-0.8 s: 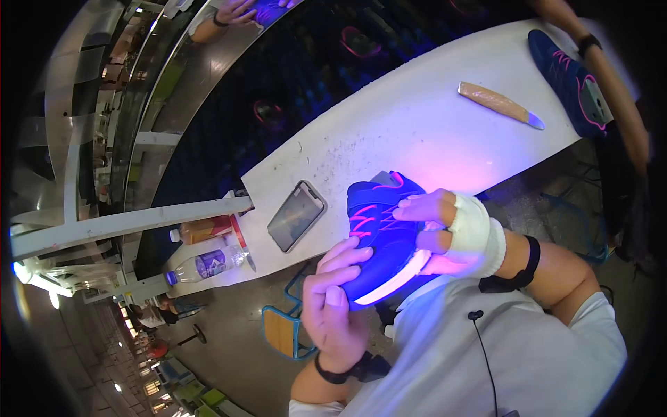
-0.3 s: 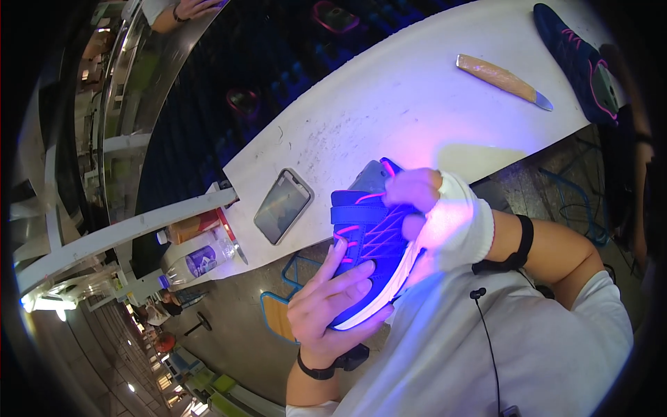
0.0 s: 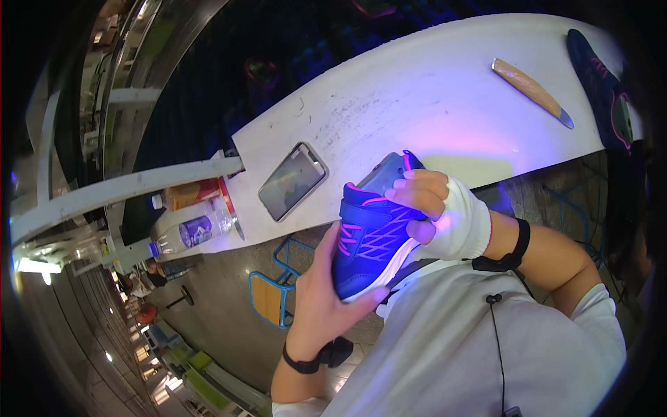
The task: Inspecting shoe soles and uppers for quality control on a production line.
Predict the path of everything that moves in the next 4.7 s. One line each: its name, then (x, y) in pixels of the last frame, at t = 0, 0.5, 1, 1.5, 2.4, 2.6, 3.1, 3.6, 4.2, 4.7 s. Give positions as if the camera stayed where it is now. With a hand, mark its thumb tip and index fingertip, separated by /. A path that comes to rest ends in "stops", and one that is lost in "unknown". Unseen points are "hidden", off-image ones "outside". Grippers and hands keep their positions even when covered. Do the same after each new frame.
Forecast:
navy sneaker with pink laces and white sole: (375, 231) (395, 238) (478, 196) (437, 209) (513, 165) (512, 160) (449, 166) (409, 153) (446, 128) (469, 220)
left hand: (387, 288)/(346, 231) (385, 293)/(363, 241) (472, 238)/(454, 213) (503, 251)/(463, 237) (501, 219)/(493, 193) (501, 204)/(508, 177) (448, 222)/(425, 116) (422, 205)/(374, 149) (471, 162)/(402, 104) (441, 273)/(470, 237)
right hand: (406, 236)/(411, 219) (422, 254)/(443, 211) (482, 293)/(502, 224) (474, 298)/(490, 209) (567, 230)/(574, 177) (543, 212)/(547, 165) (537, 129)/(488, 115) (457, 36)/(442, 55) (483, 62)/(463, 73) (492, 330)/(489, 262)

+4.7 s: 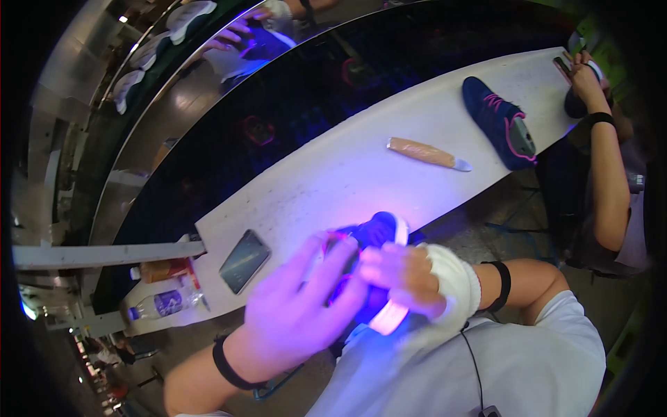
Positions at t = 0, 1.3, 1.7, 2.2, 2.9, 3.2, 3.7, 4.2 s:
navy shoe upper with pink laces: (194, 189) (194, 189) (194, 189) (194, 189) (187, 197) (178, 186) (338, 206) (332, 194)
white shoe sole with dark tread: (190, 18) (190, 18) (190, 18) (151, 86) (198, 34) (229, 9) outside (442, 186)
left hand: (354, 309)/(361, 278) (289, 306)/(264, 292) (275, 296)/(260, 283) (209, 279)/(197, 270) (197, 191)/(191, 192) (193, 182)/(189, 182) (311, 223)/(318, 218) (362, 181)/(337, 176)

